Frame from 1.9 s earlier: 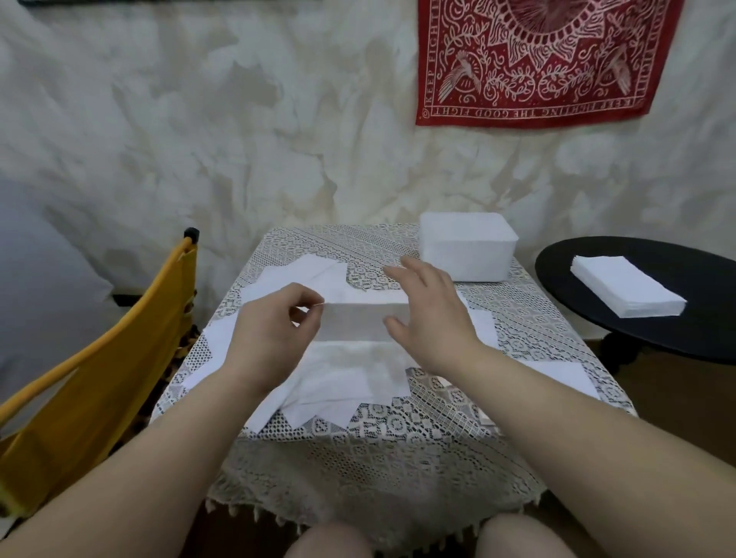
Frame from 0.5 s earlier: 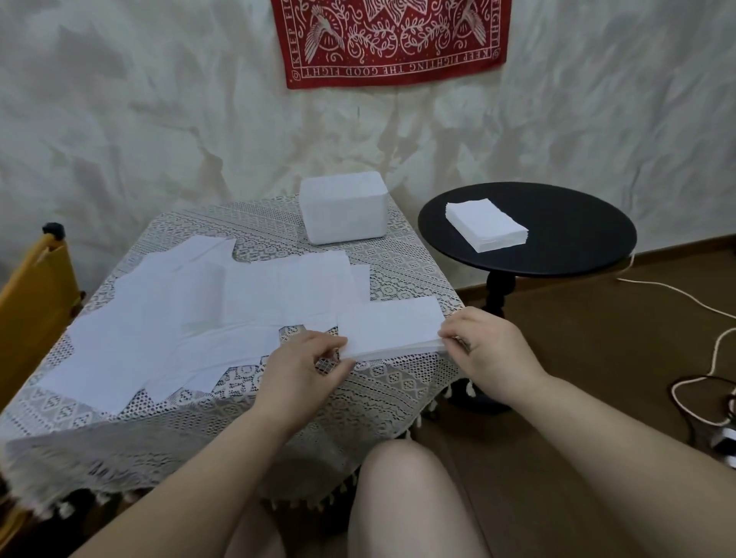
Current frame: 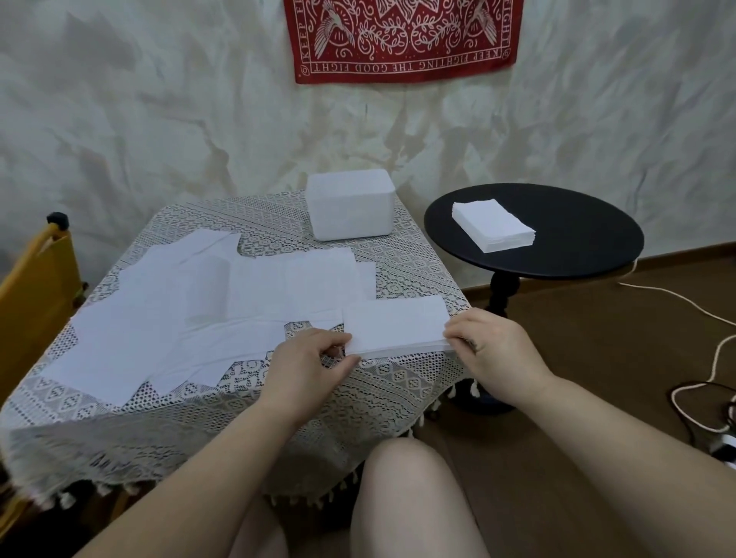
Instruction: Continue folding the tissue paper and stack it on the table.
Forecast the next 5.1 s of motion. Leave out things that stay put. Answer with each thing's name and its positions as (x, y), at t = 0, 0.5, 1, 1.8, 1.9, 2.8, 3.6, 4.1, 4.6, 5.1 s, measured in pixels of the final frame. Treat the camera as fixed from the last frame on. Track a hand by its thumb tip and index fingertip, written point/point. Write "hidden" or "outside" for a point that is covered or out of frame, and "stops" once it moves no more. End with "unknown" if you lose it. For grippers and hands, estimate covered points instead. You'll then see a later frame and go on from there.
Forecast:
white tissue sheet: (396, 322) (395, 323) (394, 323) (394, 324) (394, 324) (379, 324) stops
white tissue sheet: (230, 288) (230, 288) (230, 288) (230, 288) (230, 288) (230, 288) (208, 311) (235, 295) (246, 322) (279, 313)
left hand: (357, 356)/(351, 335) (356, 353)/(351, 344) (354, 354)/(350, 352) (349, 349)/(353, 347) (350, 350)/(353, 347) (163, 328)/(158, 312) (181, 333)/(151, 295) (161, 300)/(153, 291) (174, 313)/(172, 307) (209, 291)/(212, 289)
right hand: (452, 342)/(446, 339) (449, 350)/(444, 342) (445, 346)/(449, 342) (443, 350)/(447, 353) (441, 349)/(446, 354) (218, 316)/(222, 295) (231, 294)/(221, 305) (271, 262)/(265, 287) (272, 300)/(279, 265) (330, 285)/(327, 288)

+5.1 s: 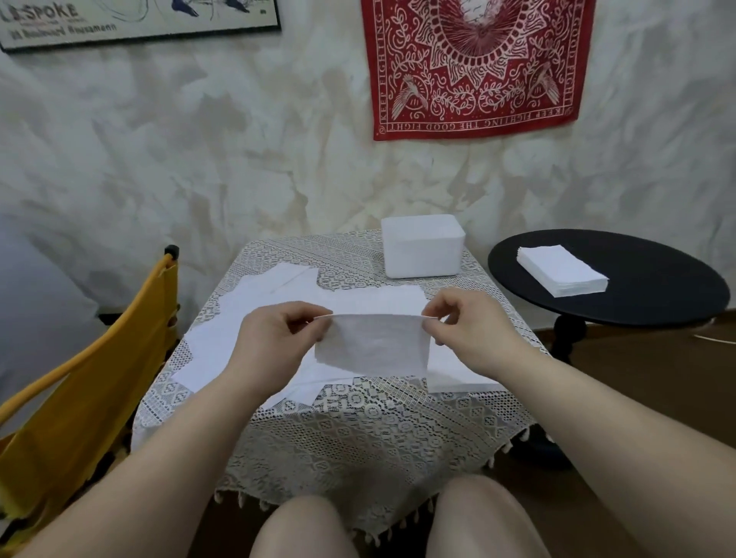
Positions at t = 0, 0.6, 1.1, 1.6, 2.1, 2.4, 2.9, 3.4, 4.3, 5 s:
white tissue sheet: (374, 343) (475, 352) (476, 358) (477, 359) (476, 358) (478, 358) (478, 359) (479, 359) (470, 355) (470, 355)
left hand: (325, 319)/(332, 318) (430, 372)/(435, 367) (441, 389)/(434, 369) (438, 387)/(433, 367) (436, 388)/(432, 369) (436, 389)/(432, 373) (436, 387)/(434, 381) (437, 389)/(436, 384) (417, 373)/(420, 366) (303, 352)/(302, 339)
right hand: (424, 320)/(425, 323) (533, 375)/(525, 367) (530, 384)/(523, 375) (533, 383)/(526, 377) (531, 385)/(523, 379) (527, 389)/(524, 381) (519, 390)/(523, 376) (519, 383)/(521, 372) (487, 371)/(497, 373) (350, 336)/(351, 326)

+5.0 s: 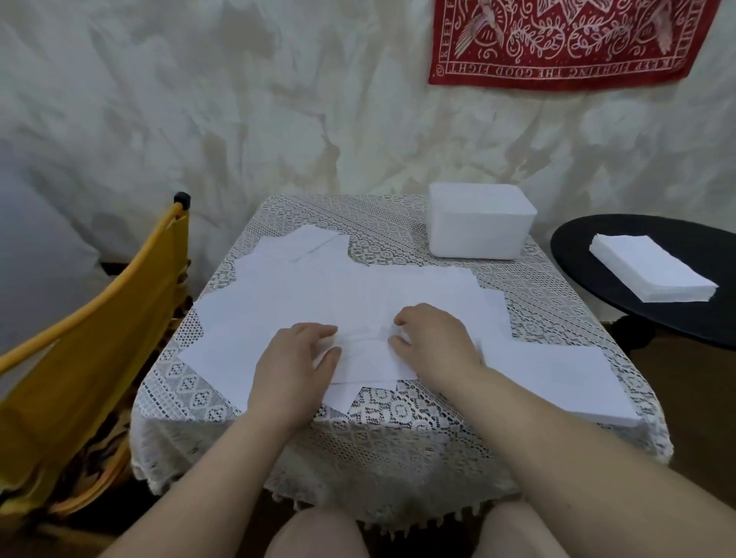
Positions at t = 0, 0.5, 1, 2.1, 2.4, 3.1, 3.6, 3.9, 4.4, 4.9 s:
white tissue sheet: (379, 354) (364, 366) (394, 336) (366, 319) (401, 318) (555, 368) (549, 373) stops
left hand: (335, 343)/(333, 325) (346, 357)/(332, 307) (361, 356)/(330, 296) (328, 307)/(322, 273) (346, 292)/(356, 292) (503, 388)/(506, 381) (505, 409)/(498, 379) (502, 409)/(496, 381) (498, 403)/(496, 383) (497, 404)/(499, 392)
right hand: (391, 328)/(392, 314) (375, 354)/(366, 351) (441, 286)/(447, 288) (425, 296)/(414, 294) (457, 292)/(447, 289) (631, 413)/(621, 405) (627, 411)/(618, 404) (627, 415)/(619, 407) (623, 416)/(622, 404) (621, 419)/(621, 423)

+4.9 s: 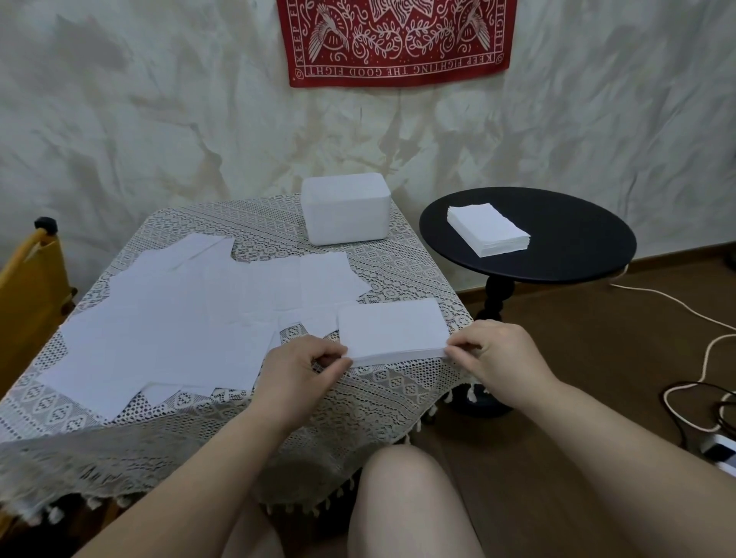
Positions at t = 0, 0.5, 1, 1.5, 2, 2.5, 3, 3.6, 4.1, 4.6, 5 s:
white tissue sheet: hidden hidden hidden (238, 357) (226, 358) (215, 352) (242, 313) (399, 303) (390, 324) stops
left hand: (347, 360)/(348, 350) (346, 360)/(349, 355) (346, 360)/(348, 357) (219, 377)/(211, 351) (205, 389)/(198, 368) (173, 371)/(170, 368) (193, 359)/(177, 332) (349, 324)/(351, 335) (341, 337)/(339, 356) (344, 341)/(340, 356) (356, 361)/(345, 340)
right hand: (446, 351)/(446, 354) (444, 360)/(449, 356) (436, 350)/(440, 346) (271, 362)/(275, 350) (234, 384)/(238, 371) (246, 350)/(243, 357) (285, 333)/(275, 322) (443, 304)/(451, 326) (443, 320)/(442, 328) (445, 321)/(449, 333) (443, 334)/(450, 334)

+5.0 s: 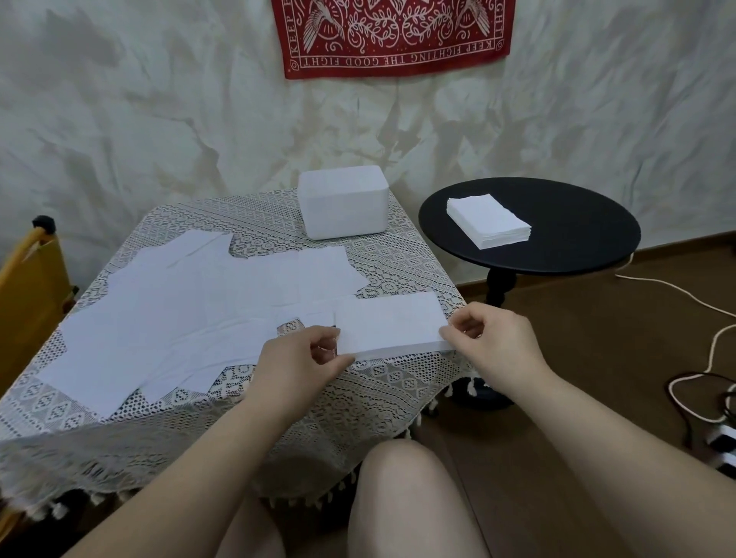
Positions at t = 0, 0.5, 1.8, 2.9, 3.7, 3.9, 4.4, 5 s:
white tissue sheet: hidden hidden (251, 319) (251, 319) (242, 322) (220, 317) (232, 334) (245, 360)
left hand: (353, 356)/(342, 335) (347, 353)/(343, 341) (201, 329)/(204, 314) (192, 322)/(193, 308) (190, 322)/(188, 305) (195, 326)/(167, 282) (169, 338)/(158, 332) (207, 418)/(204, 398)
right hand: (442, 328)/(448, 328) (435, 340)/(443, 333) (283, 325)/(288, 314) (245, 298)/(248, 302) (243, 296)/(249, 304) (221, 320)/(223, 326) (268, 297)/(266, 309) (256, 382)/(264, 363)

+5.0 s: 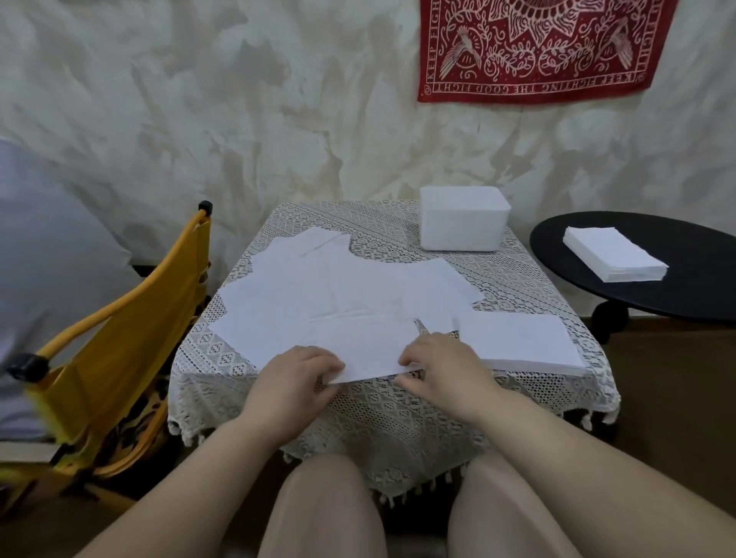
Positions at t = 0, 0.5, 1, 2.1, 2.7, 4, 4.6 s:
white tissue sheet: (368, 347) (408, 297) (506, 329) (508, 338) (509, 337) hidden hidden
stack of folded white tissues: (520, 344) (520, 344) (520, 344) (520, 344) (520, 344) (476, 345) (478, 278)
left hand: (343, 390)/(342, 372) (361, 286)/(365, 286) (466, 344)/(469, 336) (473, 363)/(475, 351) (470, 357)/(463, 336) (458, 325)/(410, 299) (464, 292)/(468, 267)
right hand: (391, 367)/(394, 352) (455, 281)/(448, 280) (570, 359)/(564, 348) (569, 369)/(571, 354) (574, 364)/(573, 352) (489, 394)/(498, 388) (488, 293)/(483, 262)

